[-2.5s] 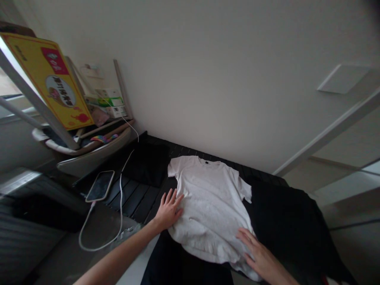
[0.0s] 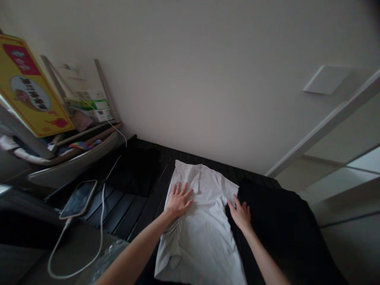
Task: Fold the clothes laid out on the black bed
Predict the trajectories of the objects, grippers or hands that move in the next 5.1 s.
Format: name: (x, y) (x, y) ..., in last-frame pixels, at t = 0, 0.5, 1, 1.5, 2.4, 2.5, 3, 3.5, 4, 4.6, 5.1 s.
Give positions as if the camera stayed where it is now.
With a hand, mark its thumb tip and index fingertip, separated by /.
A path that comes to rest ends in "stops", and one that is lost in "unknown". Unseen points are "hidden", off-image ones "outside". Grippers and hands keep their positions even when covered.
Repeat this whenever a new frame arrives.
white T-shirt: (203, 222) (196, 218) (188, 224) (186, 225) (187, 215) (185, 215) (183, 217) (183, 226) (183, 227) (185, 230) (188, 202)
left hand: (193, 202)/(194, 190) (193, 200)/(188, 181) (190, 197)/(188, 185) (189, 197)/(185, 186) (202, 184)/(203, 171) (202, 180)/(201, 173) (189, 182)/(193, 175) (169, 230)/(181, 216) (163, 275)/(180, 267) (169, 245)/(170, 220) (178, 186)/(175, 172)
right hand: (229, 200)/(234, 197) (206, 180)/(213, 175) (191, 193)/(193, 185) outside/(191, 284) (194, 234)/(193, 215) (195, 233)/(193, 214) (194, 233)/(193, 214) (199, 249)/(190, 231) outside/(191, 279) (205, 240)/(206, 228) (201, 188)/(207, 179)

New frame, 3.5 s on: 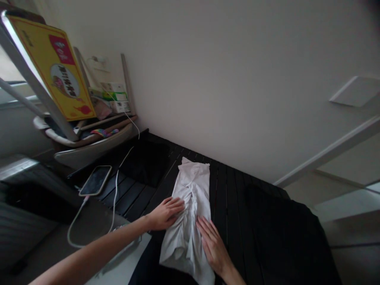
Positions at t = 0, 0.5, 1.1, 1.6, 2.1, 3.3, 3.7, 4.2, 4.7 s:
white T-shirt: (190, 218) (189, 220) (190, 221) (196, 195) (194, 198) (307, 242) (302, 239) (295, 238) (295, 238)
black T-shirt: (146, 162) (146, 162) (146, 162) (146, 162) (146, 162) (146, 162) (146, 162) (146, 159) (187, 217)
left hand: (176, 219)/(188, 208) (168, 258)/(184, 254) (175, 233)/(177, 211) (187, 180)/(185, 166) (186, 189)/(182, 179) (242, 230)/(242, 203) (190, 209)/(195, 194) (152, 182)/(155, 177) (212, 238)/(218, 237)
right hand: (203, 241)/(195, 224) (207, 277)/(193, 267) (209, 234)/(211, 223) (209, 186)/(215, 178) (207, 197)/(212, 192) (291, 222)/(299, 214) (271, 229)/(277, 221) (224, 226)/(230, 217) (226, 228)/(231, 218)

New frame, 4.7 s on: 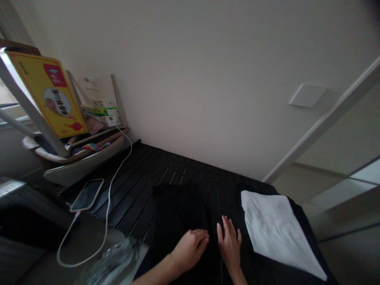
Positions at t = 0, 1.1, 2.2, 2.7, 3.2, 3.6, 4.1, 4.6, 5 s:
black T-shirt: (179, 220) (188, 230) (208, 214) (188, 218) (195, 226) (202, 225) (210, 221) (201, 215) (199, 212)
left hand: (203, 238)/(210, 236) (207, 270)/(212, 276) (155, 247)/(161, 245) (182, 217)/(184, 204) (186, 240)/(187, 227) (174, 212)/(176, 216) (206, 204)/(209, 203) (172, 182)/(173, 169) (184, 184)/(185, 178)
right hand: (218, 228)/(223, 218) (211, 237)/(214, 230) unknown

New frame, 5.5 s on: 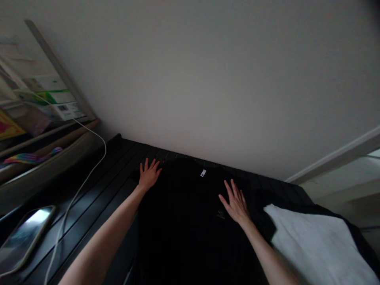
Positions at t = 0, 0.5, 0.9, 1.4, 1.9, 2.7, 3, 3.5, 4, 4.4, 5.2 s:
black T-shirt: (193, 226) (189, 219) (189, 219) (186, 218) (182, 217) (180, 223) (180, 232) (182, 268) outside outside outside
left hand: (160, 170)/(159, 162) (156, 159)/(157, 155) (156, 168)/(153, 160) (144, 163)/(139, 156) (140, 162)/(135, 155) (139, 161)/(139, 153) (162, 198)/(170, 193) outside outside outside outside
right hand: (222, 196)/(228, 182) (223, 186)/(228, 177) (221, 187)/(226, 177) (219, 183)/(223, 173) (227, 195)/(226, 183) (204, 234)/(206, 212) (204, 234)/(206, 213) (219, 255)/(218, 230) outside/(220, 279) outside outside

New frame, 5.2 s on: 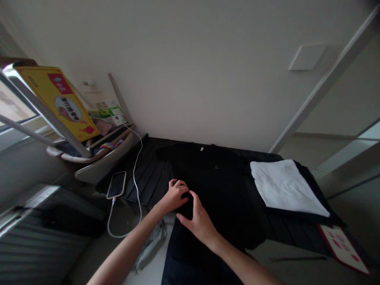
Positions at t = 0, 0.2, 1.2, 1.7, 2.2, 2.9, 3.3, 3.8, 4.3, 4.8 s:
black T-shirt: (211, 194) (214, 193) (211, 186) (221, 193) (220, 191) (214, 189) (205, 185) (204, 187) (205, 194) (200, 196)
left hand: (186, 199)/(191, 197) (186, 188)/(186, 182) (178, 145)/(175, 140) (213, 170)/(215, 167) (217, 170)/(218, 162) (216, 170)/(215, 163) (200, 160)/(194, 152) (202, 163)/(197, 153) (201, 168)/(200, 158) (199, 171)/(197, 159)
right hand: (184, 214)/(191, 193) (196, 205)/(194, 191) (195, 224)/(184, 206) unknown

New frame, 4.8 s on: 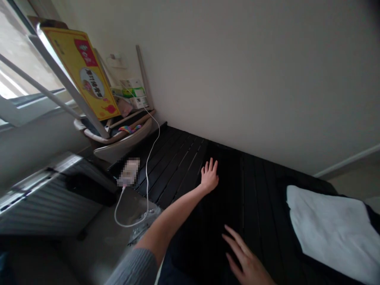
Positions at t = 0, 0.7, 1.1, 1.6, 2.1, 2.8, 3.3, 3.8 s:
black T-shirt: (217, 210) (218, 210) (222, 209) (223, 201) (227, 182) (222, 184) (225, 192) (340, 222)
left hand: (218, 178)/(219, 163) (190, 230)/(209, 232) (200, 219)/(208, 215) (210, 210)/(206, 184) unknown
right hand: (227, 257)/(219, 236) (236, 251)/(218, 238) (240, 232)/(232, 221) (236, 210)/(240, 202) (240, 167)/(248, 159) (229, 179)/(236, 173) (241, 200)/(236, 186) (360, 223)/(350, 194)

